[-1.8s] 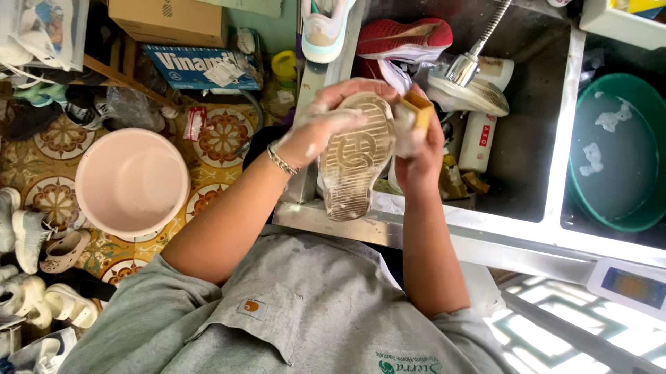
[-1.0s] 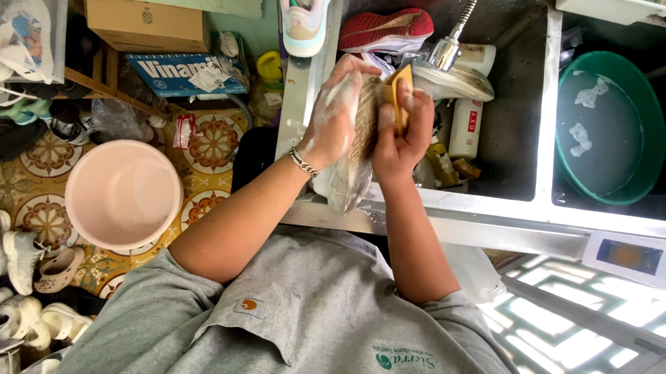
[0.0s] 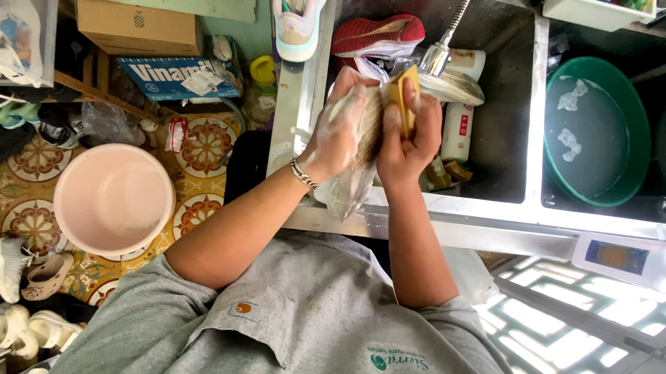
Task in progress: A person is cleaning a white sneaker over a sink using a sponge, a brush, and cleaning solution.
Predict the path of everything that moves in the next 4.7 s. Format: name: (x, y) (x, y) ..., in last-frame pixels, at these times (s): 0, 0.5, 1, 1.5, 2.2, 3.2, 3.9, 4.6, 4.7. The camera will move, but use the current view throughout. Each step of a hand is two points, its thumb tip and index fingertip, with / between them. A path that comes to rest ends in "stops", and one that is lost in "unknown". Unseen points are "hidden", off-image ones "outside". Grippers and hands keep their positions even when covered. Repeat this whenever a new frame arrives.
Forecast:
white sneaker with beige sole: (359, 145) (344, 147) (357, 150) (360, 148) (363, 147) (354, 144) (301, 187) (298, 198) (297, 199)
yellow scrub brush: (402, 99) (371, 119) (392, 106) (403, 106) (413, 115) (390, 130) (371, 179) (361, 159) (355, 161)
left hand: (363, 86)/(372, 94) (358, 85)/(374, 92) (369, 89)/(375, 95) (371, 88)/(378, 96) (362, 85)/(378, 81) (349, 86)/(355, 85) (287, 177)/(269, 146) (272, 197)/(266, 173) (275, 200)/(270, 174)
right hand: (393, 110)/(397, 118) (366, 128)/(374, 123) (386, 117)/(390, 119) (391, 122)/(398, 127) (397, 126)/(404, 121) (376, 145)/(384, 152) (368, 185)/(373, 185) (355, 170)/(359, 174) (350, 171)/(356, 173)

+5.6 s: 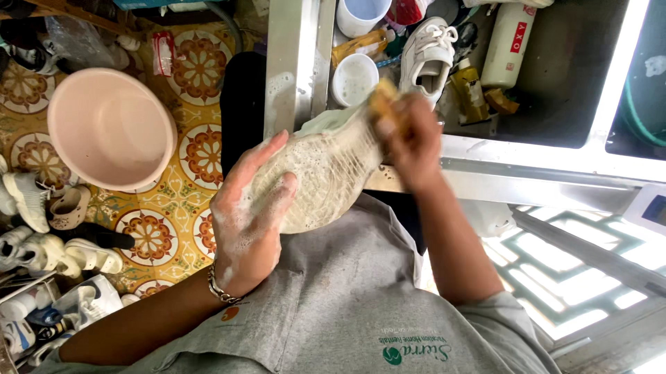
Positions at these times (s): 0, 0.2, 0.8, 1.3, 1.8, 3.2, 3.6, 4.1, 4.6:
white sneaker with beige sole: (316, 168) (314, 165) (316, 166) (318, 163) (321, 164) (329, 164) (340, 167) (347, 148) (346, 164)
yellow scrub brush: (386, 108) (357, 143) (384, 130) (399, 139) (365, 174) (363, 152) (389, 121) (346, 168) (388, 121)
left hand: (290, 177)/(284, 136) (286, 173)/(280, 135) (283, 170)/(273, 134) (285, 168)/(274, 131) (292, 171)/(280, 134) (321, 173)/(321, 122) (328, 185)/(325, 124) (341, 188)/(326, 124) (339, 185)/(309, 117)
right hand: (380, 124)/(387, 130) (366, 148)/(369, 148) (383, 146)/(391, 146) (393, 159)/(400, 157) (373, 183)/(376, 180) (366, 174)/(369, 155) (378, 149)/(385, 131) (362, 185)/(364, 173) (379, 156)/(381, 133)

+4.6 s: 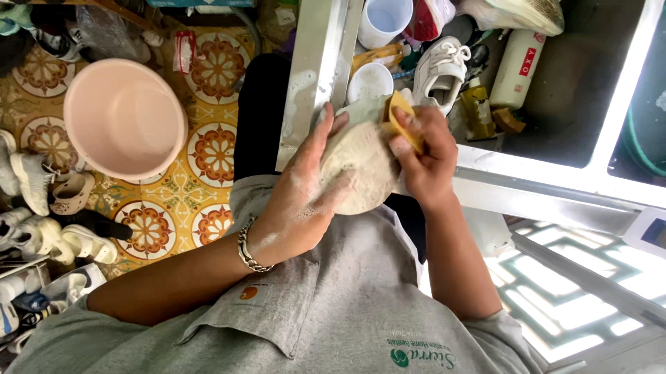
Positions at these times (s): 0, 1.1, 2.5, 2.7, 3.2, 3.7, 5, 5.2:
white sneaker with beige sole: (362, 156) (345, 150) (334, 142) (335, 139) (328, 137) stops
yellow scrub brush: (404, 121) (382, 126) (376, 130) (423, 90) (361, 120) (406, 83) (395, 97) (367, 116)
left hand: (354, 175)/(331, 109) (330, 170)/(321, 123) (307, 160)/(317, 115) (302, 160)/(312, 115) (303, 159)/(311, 111) (303, 161)/(312, 113) (300, 158)/(311, 114) (298, 155)/(309, 113)
right hand: (393, 152)/(396, 132) (385, 138)/(388, 137) (388, 136)/(388, 134) (411, 106)/(419, 105) (362, 134)/(368, 121) (391, 97)/(400, 86) (385, 118)/(393, 104) (375, 124)/(378, 117)

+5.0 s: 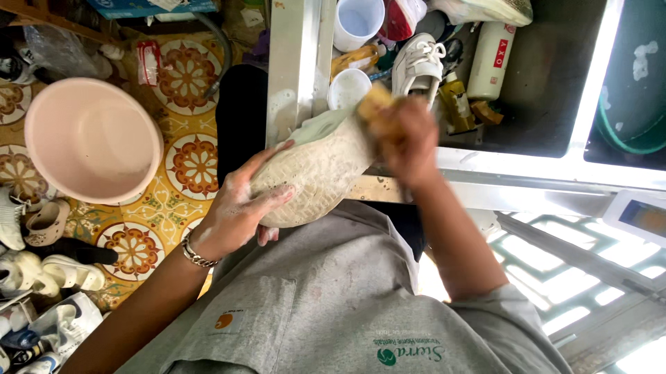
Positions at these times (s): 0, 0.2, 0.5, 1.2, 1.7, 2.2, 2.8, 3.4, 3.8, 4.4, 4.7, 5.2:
white sneaker with beige sole: (314, 164) (313, 165) (315, 167) (325, 164) (329, 174) (341, 168) (329, 124) (327, 118) (321, 118) (342, 119) (346, 115) (344, 126)
yellow scrub brush: (379, 111) (353, 133) (365, 121) (325, 161) (363, 136) (363, 179) (370, 138) (394, 88) (381, 108) (361, 181) (371, 177) (387, 156)
left hand: (292, 189)/(297, 140) (289, 186)/(295, 140) (292, 187)/(298, 141) (306, 192)/(304, 143) (319, 199)/(311, 152) (330, 210)/(335, 162) (290, 197)/(336, 172) (287, 184)/(319, 157) (284, 185)/(321, 156) (334, 187)/(337, 148) (340, 187)/(346, 143) (334, 186)/(337, 145)
right hand: (371, 133)/(377, 118) (362, 140)/(364, 133) (363, 135)/(366, 129) (342, 180)/(332, 156) (350, 168)/(353, 153) (357, 193)/(360, 175) (369, 145)/(377, 142) (383, 101)/(391, 94) (375, 120)/(381, 116) (364, 199)/(363, 175) (366, 190)/(371, 181) (379, 174)/(388, 179)

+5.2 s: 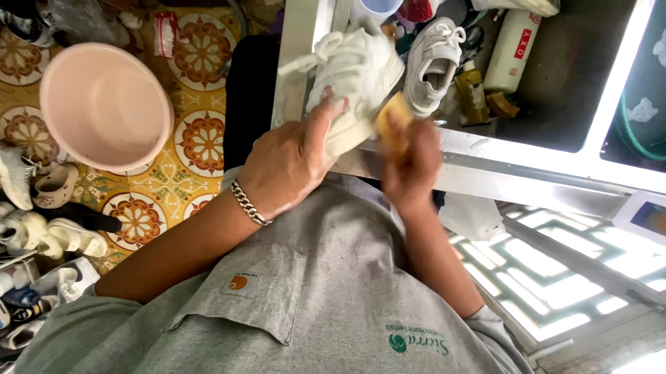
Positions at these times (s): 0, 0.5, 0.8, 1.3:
white sneaker with beige sole: (352, 88) (394, 110) (434, 124) (458, 126)
yellow scrub brush: (394, 125) (486, 150) (522, 158) (529, 176)
left hand: (337, 154)/(342, 105) (426, 168)/(437, 151) (479, 179)/(489, 137) (512, 173)/(497, 129)
right hand: (385, 143)/(393, 149) (545, 166)/(493, 137) (572, 138)/(537, 153) (586, 140)/(548, 158)

